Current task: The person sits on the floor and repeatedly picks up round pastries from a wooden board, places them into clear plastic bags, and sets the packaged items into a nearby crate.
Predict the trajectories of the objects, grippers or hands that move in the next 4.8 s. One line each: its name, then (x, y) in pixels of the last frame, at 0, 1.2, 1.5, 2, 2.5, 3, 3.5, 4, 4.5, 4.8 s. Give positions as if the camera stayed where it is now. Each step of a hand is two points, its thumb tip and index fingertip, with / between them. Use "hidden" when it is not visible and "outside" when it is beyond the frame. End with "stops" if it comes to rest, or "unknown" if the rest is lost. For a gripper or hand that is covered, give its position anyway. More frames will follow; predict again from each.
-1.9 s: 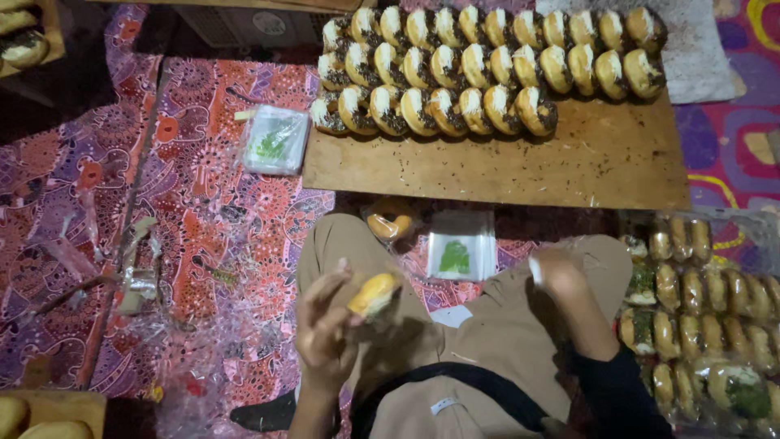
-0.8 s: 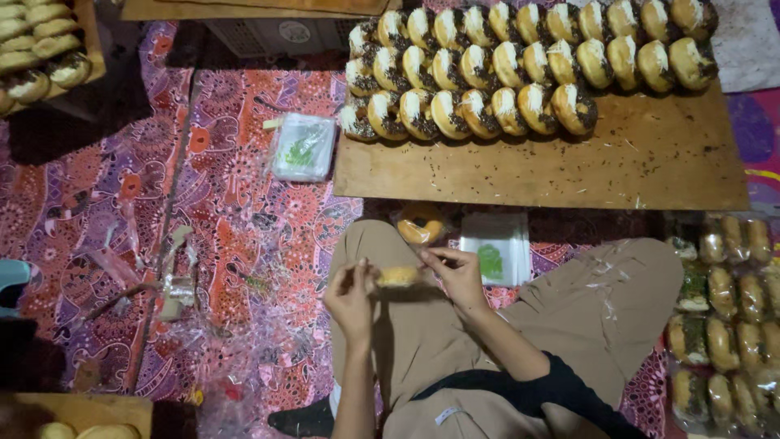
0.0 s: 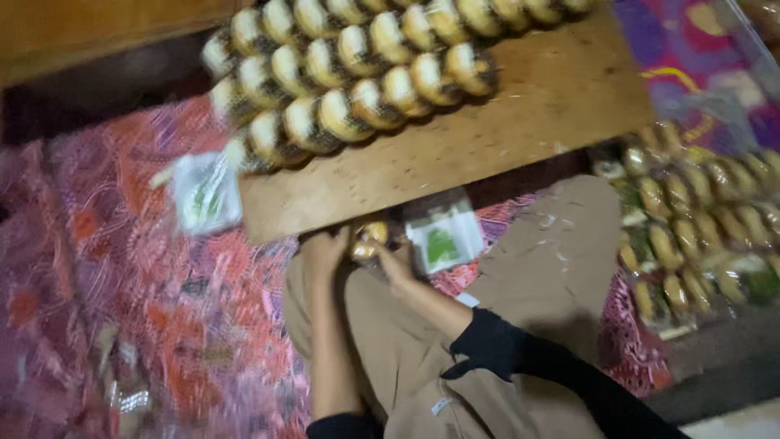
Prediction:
stack of bagged donuts: (367, 245) (355, 369) (364, 367) (376, 366) (466, 314) (779, 90) (720, 112) (730, 112) (708, 122) (708, 122)
left hand: (347, 226)/(330, 216) (408, 428)/(330, 375) (413, 419)/(329, 348) (413, 401)/(378, 354) (510, 330)/(448, 260) (499, 265)/(483, 242) (437, 250)/(432, 240) (420, 256)/(422, 250) (432, 250)/(432, 243) (428, 240)/(413, 227)
right hand: (365, 238)/(389, 233) (398, 397)/(355, 327) (406, 403)/(356, 329) (411, 401)/(374, 338) (474, 377)/(433, 303) (722, 110)/outside (685, 99)/(728, 92) (689, 107)/(734, 92) (648, 128)/(677, 113) (534, 194)/(527, 184)

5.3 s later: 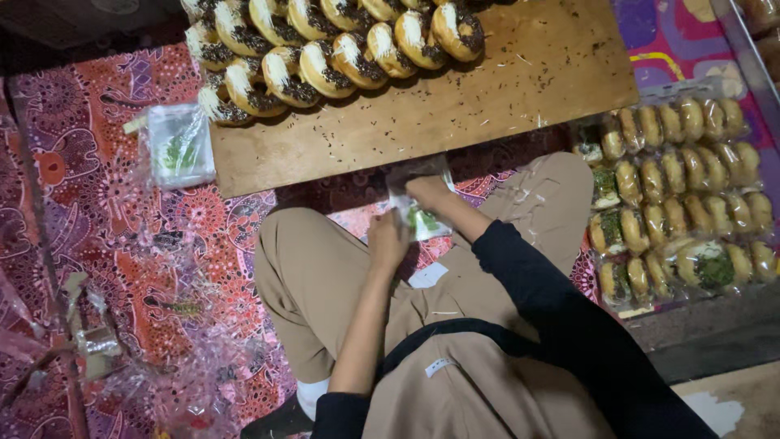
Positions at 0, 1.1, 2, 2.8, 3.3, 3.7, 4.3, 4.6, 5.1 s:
donut with sprinkles and cheese: (458, 32) (462, 32) (411, 206) (359, 227) (437, 297) (416, 262) (374, 313) (347, 275) (352, 279)
clear plastic bag with green logo: (423, 213) (356, 234) (334, 218) (362, 234) (436, 302) (417, 274) (376, 323) (351, 279) (350, 277)
left hand: (407, 227)/(399, 211) (308, 228)/(334, 214) (281, 232)/(311, 198) (327, 257)/(340, 185) (397, 269)/(397, 246) (406, 305)/(398, 304) (318, 288)/(318, 286) (288, 235)/(297, 244) (292, 248)/(298, 254)
right hand: (419, 202)/(416, 196) (437, 38)/(506, 13) (424, 240)/(432, 180) (401, 263)/(380, 204) (436, 281)/(411, 263) (427, 304)/(412, 292) (408, 290)/(389, 258) (351, 240)/(349, 226) (345, 246)/(348, 235)

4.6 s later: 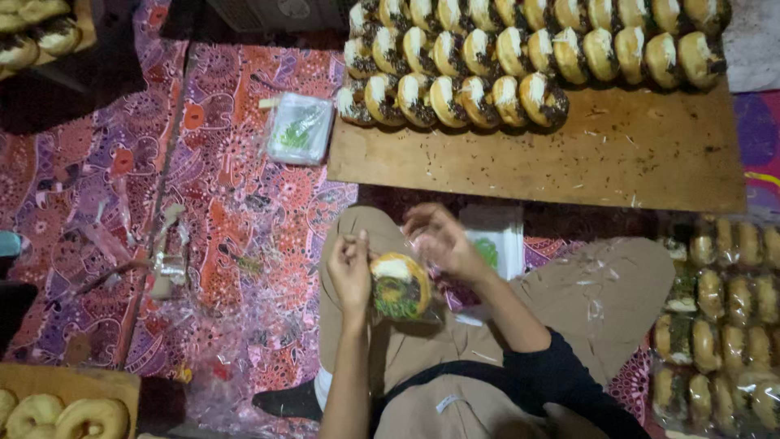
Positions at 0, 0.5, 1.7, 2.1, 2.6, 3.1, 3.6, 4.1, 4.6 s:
donut with sprinkles and cheese: (399, 288) (404, 290) (427, 221) stops
clear plastic bag with green logo: (402, 291) (404, 287) (427, 221) stops
donut with sprinkles and cheese: (544, 100) (544, 100) (544, 100) (544, 100) (544, 100) (546, 99) (560, 156) (519, 203) (444, 234)
clear plastic bag with green logo: hidden (484, 244) (484, 244) (478, 248) (541, 245) (420, 241) (397, 275) (411, 224) (453, 240)
left hand: (364, 233)/(367, 243) (364, 244)/(366, 251) (409, 214)/(402, 221) (442, 221)/(430, 204) (526, 272)/(519, 239) (375, 226)/(388, 224) (362, 257)/(369, 254) (359, 216)/(390, 202) (416, 233)/(431, 194)
right hand: (418, 252)/(419, 240) (411, 256)/(416, 248) (488, 233)/(493, 229) (481, 233)/(477, 231) (518, 256)/(518, 230) (526, 102)/(598, 97) (574, 186)/(624, 144) (525, 219)/(543, 190) (447, 266)/(473, 216)

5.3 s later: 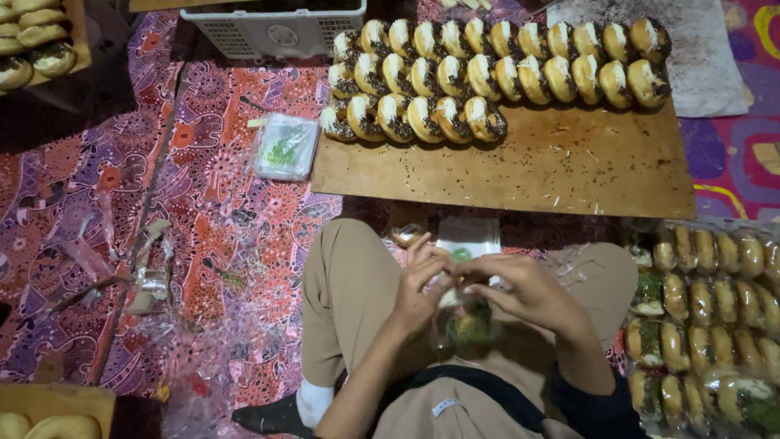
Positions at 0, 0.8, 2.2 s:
donut with sprinkles and cheese: (466, 317) (399, 300) (402, 232)
clear plastic bag with green logo: (466, 313) (400, 302) (402, 232)
left hand: (454, 277)/(456, 272) (374, 304)/(374, 292) (445, 245)/(418, 226)
right hand: (478, 296)/(464, 276) (495, 252)/(496, 233) (462, 271)/(459, 265)

